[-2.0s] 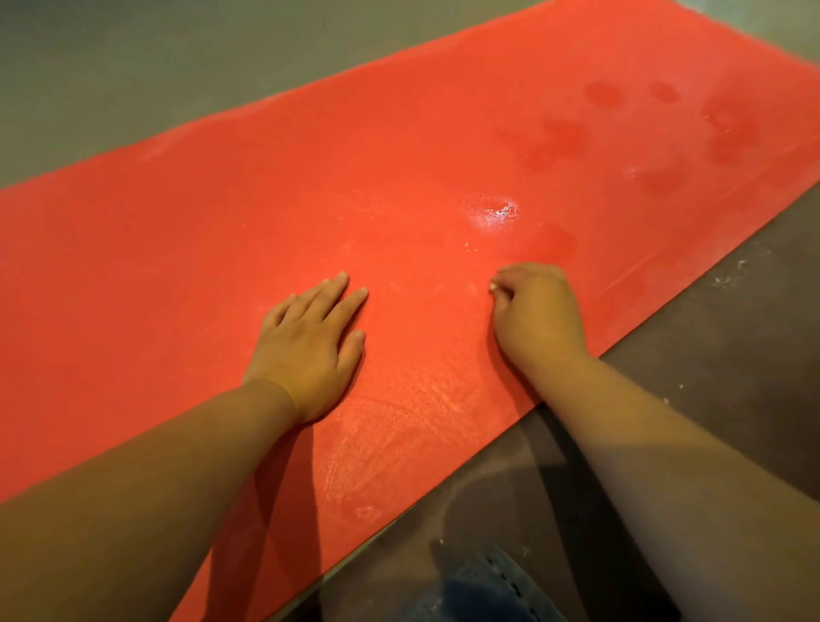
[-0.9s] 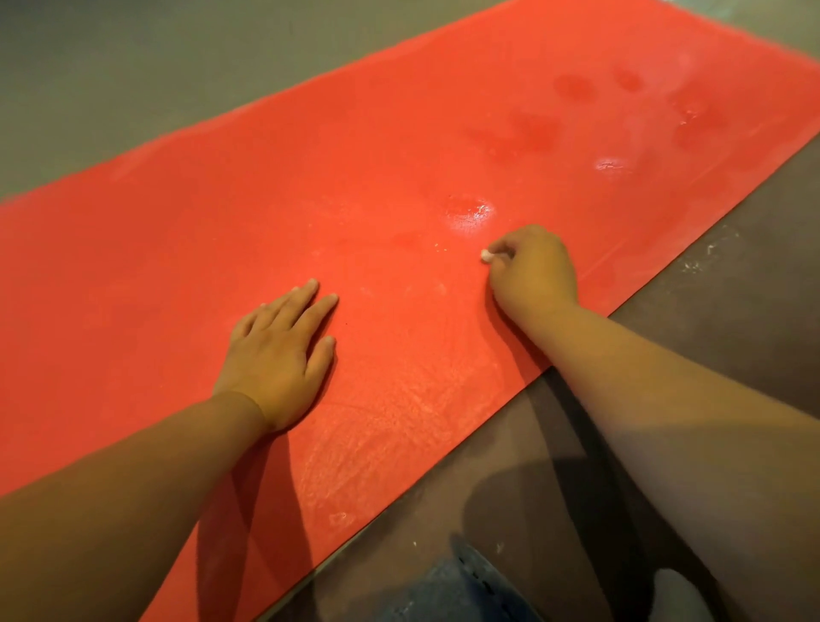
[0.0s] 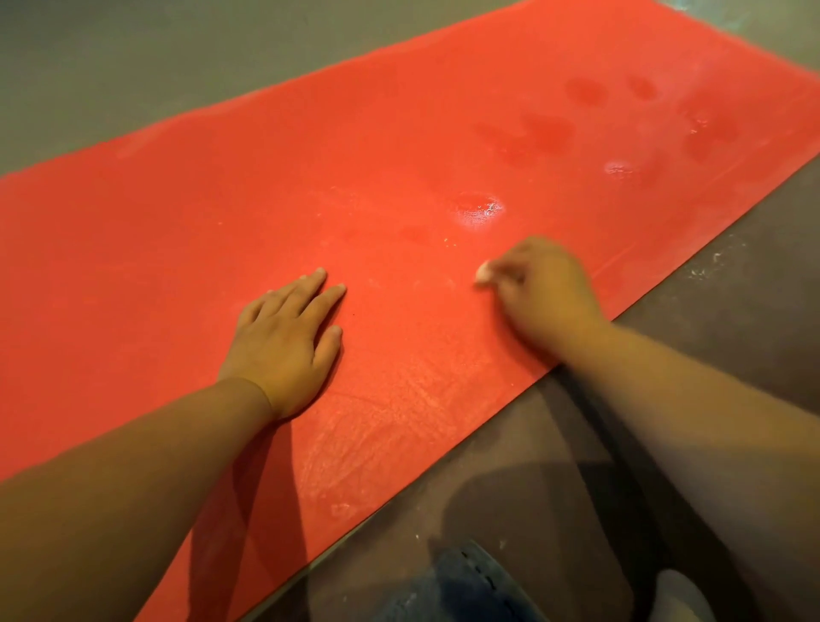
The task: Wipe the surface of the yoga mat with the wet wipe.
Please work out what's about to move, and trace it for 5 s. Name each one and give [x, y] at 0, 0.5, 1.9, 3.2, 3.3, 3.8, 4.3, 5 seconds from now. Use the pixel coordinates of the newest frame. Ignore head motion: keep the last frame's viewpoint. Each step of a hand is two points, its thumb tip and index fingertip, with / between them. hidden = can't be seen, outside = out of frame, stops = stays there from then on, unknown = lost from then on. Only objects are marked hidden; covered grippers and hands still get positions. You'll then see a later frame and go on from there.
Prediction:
red yoga mat: [331, 237] [331, 237] [331, 237] [280, 257] [263, 258] [132, 298] [177, 308] [177, 308]
crumpled white wet wipe: [484, 273] [438, 275] [434, 393] hidden hidden [322, 460] [341, 446] [235, 468]
left hand: [339, 328]/[339, 287] [338, 327]/[336, 281] [326, 347]/[321, 305] [337, 417]/[397, 342] [322, 402]/[383, 332] outside/[99, 515] [184, 572]/[186, 442] [134, 419]/[128, 364]
right hand: [496, 277]/[481, 274] [443, 276]/[432, 275] [458, 403]/[436, 398] [527, 324]/[507, 310] [531, 308]/[509, 294] [332, 460]/[323, 439] [342, 452]/[353, 448] [249, 471]/[243, 466]

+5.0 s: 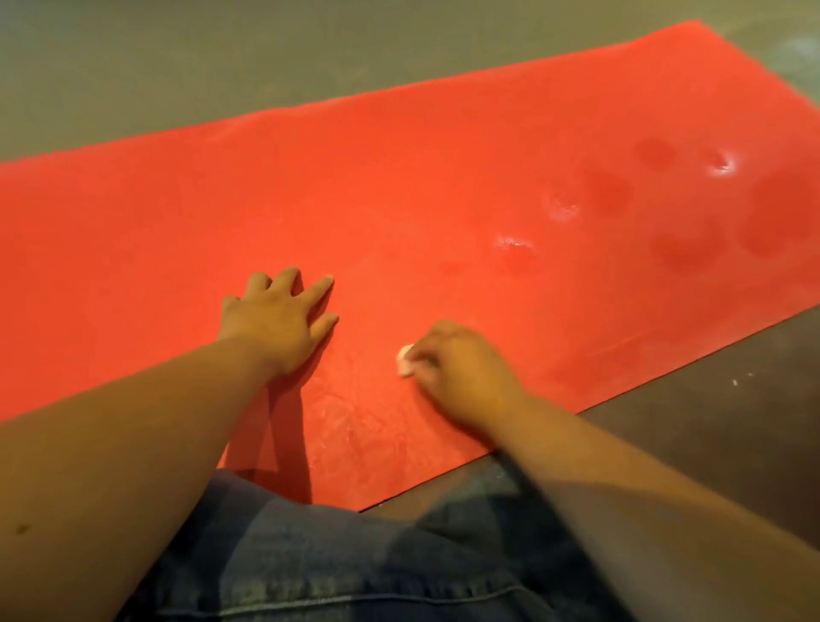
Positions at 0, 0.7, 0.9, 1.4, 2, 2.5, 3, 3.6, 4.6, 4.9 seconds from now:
crumpled white wet wipe: [406, 360] [474, 272] [328, 333] [345, 315] [409, 242] [396, 217] [409, 204] [332, 248] [235, 308] [353, 212]
left hand: [335, 310]/[328, 270] [303, 301]/[300, 262] [306, 302]/[301, 265] [293, 292]/[291, 259] [283, 275]/[272, 243] [279, 273]/[273, 243] [280, 271]/[274, 244] [279, 272]/[273, 248] [189, 283]/[171, 254] [188, 281]/[171, 253]
right hand: [418, 365]/[410, 361] [487, 279]/[477, 272] [340, 339]/[327, 337] [350, 323]/[351, 328] [417, 243]/[406, 245] [389, 215]/[394, 212] [409, 202]/[415, 208] [335, 246]/[341, 255] [243, 305]/[232, 305] [351, 206]/[363, 217]

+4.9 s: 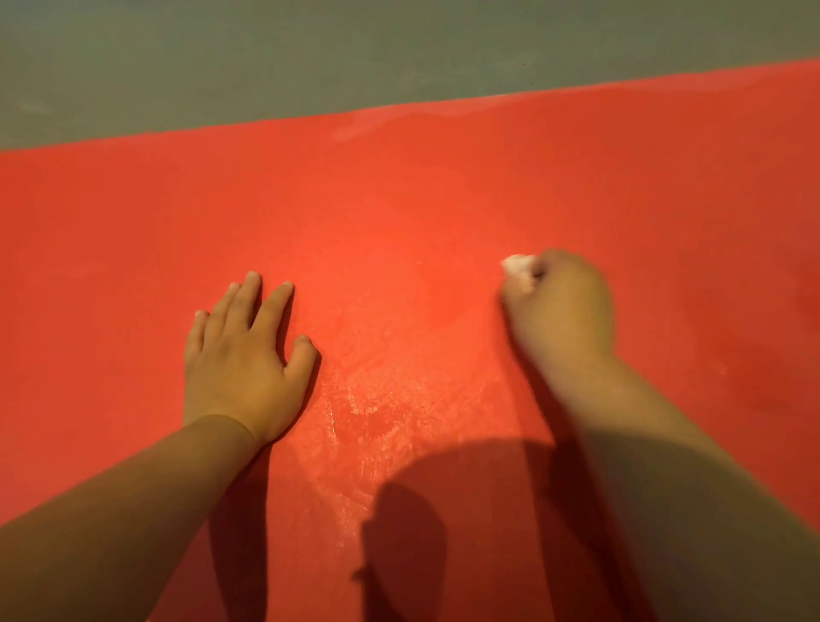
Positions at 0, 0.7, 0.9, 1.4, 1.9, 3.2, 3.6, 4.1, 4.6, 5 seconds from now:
crumpled white wet wipe: [519, 268] [399, 312] [567, 235] [531, 228] [553, 221] [429, 238] [374, 288] [346, 299] [333, 330] [313, 390]
left hand: [302, 335]/[282, 286] [299, 334]/[282, 285] [303, 332]/[285, 286] [300, 328]/[287, 281] [303, 322]/[290, 275] [298, 310]/[286, 264] [297, 307]/[285, 263] [299, 301]/[285, 256] [296, 294]/[285, 251] [292, 289]/[282, 247]
right hand: [521, 261]/[529, 274] [399, 320]/[414, 323] [570, 228]/[583, 240] [534, 225]/[544, 235] [552, 211]/[561, 226] [426, 240]/[426, 238] [379, 295]/[389, 295] [349, 303]/[356, 303] [340, 331]/[355, 338] [323, 393]/[324, 392]

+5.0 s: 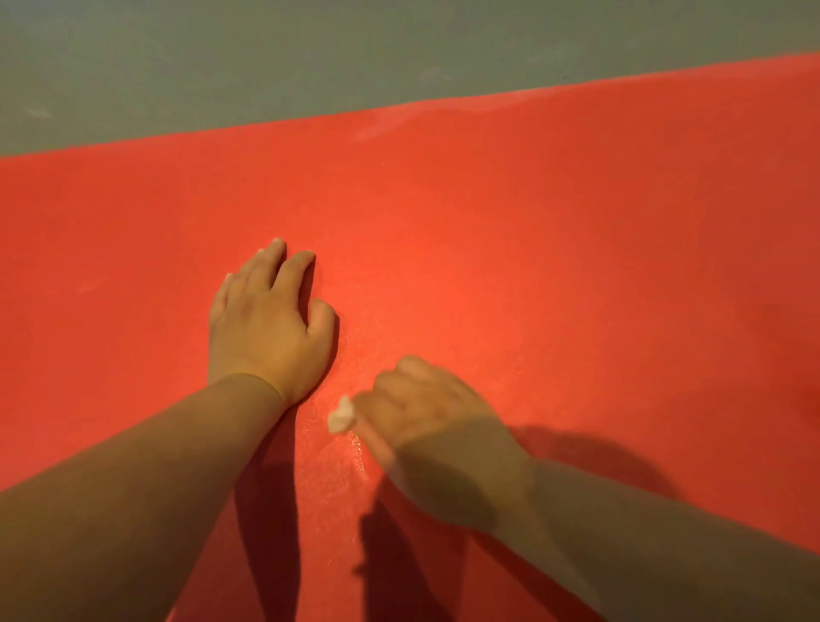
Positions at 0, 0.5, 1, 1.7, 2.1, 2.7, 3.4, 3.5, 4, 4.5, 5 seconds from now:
crumpled white wet wipe: [342, 415] [374, 338] [392, 258] [499, 167] [542, 140] [391, 167] [485, 100] [476, 94] [439, 84] [474, 81] [459, 110]
left hand: [316, 300]/[303, 254] [319, 289]/[305, 242] [323, 249]/[306, 209] [319, 200]/[314, 164] [316, 192]/[313, 157] [316, 187]/[314, 150] [330, 183]/[312, 135] [332, 181]/[312, 133] [327, 176]/[296, 127] [326, 170]/[300, 125] [338, 182]/[347, 159]
right hand: [354, 420]/[354, 418] [382, 341]/[391, 347] [405, 255]/[411, 259] [506, 165]/[499, 165] [544, 133]/[547, 137] [398, 170]/[390, 172] [487, 96]/[496, 104] [481, 95]/[489, 101] [457, 87]/[456, 91] [485, 84]/[493, 93] [466, 111]/[459, 118]

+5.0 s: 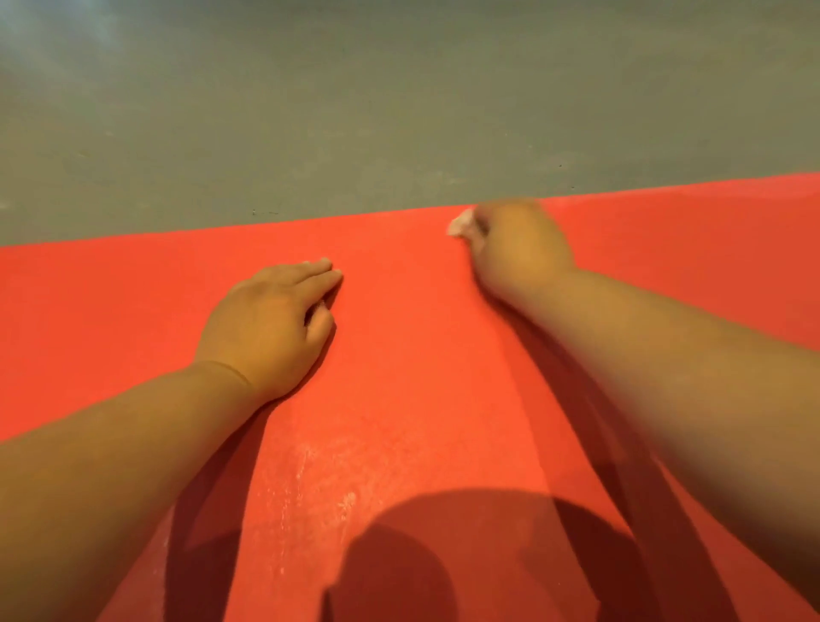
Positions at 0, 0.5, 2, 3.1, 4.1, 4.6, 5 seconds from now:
crumpled white wet wipe: [461, 224] [551, 392] outside outside outside outside outside
left hand: [324, 306]/[337, 274] [546, 472]/[570, 377] outside outside outside outside outside
right hand: [469, 227]/[461, 231] [614, 457]/[565, 447] outside outside outside outside outside

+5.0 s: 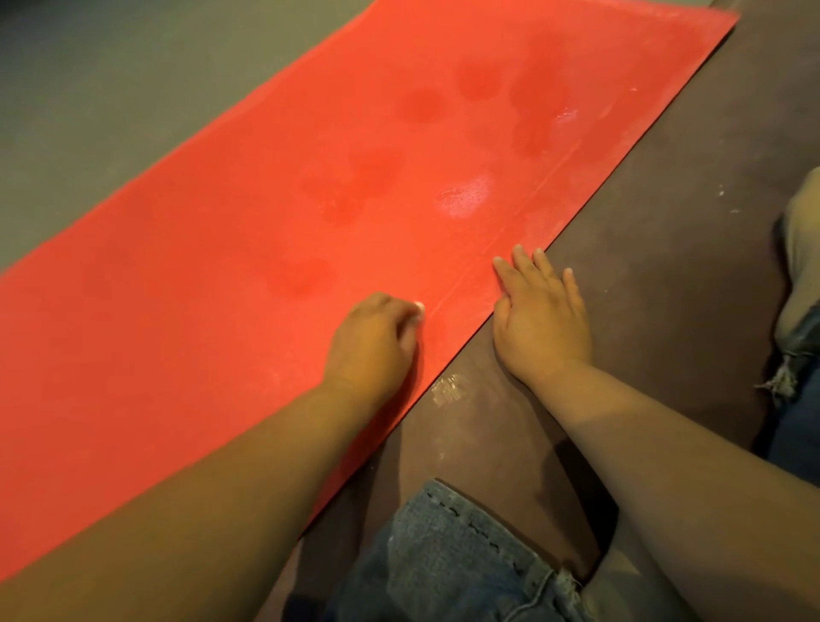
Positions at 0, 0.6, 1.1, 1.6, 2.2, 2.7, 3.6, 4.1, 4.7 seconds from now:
crumpled white wet wipe: [419, 309] [443, 359] [446, 352] [494, 293] [510, 273] [395, 429] [320, 397] [304, 373] [240, 297]
left hand: [411, 315]/[415, 308] [439, 366]/[436, 362] [431, 347]/[436, 356] [478, 289]/[486, 295] [497, 266]/[505, 264] [389, 427]/[393, 440] [303, 396]/[315, 404] [284, 375]/[290, 373] [226, 298]/[232, 290]
right hand: [506, 295]/[500, 253] [506, 294]/[500, 253] [533, 292]/[518, 252] [543, 295]/[530, 248] [551, 298]/[554, 241] [530, 300]/[526, 247] [461, 316]/[444, 271] [453, 318]/[438, 283] [455, 318]/[439, 285]

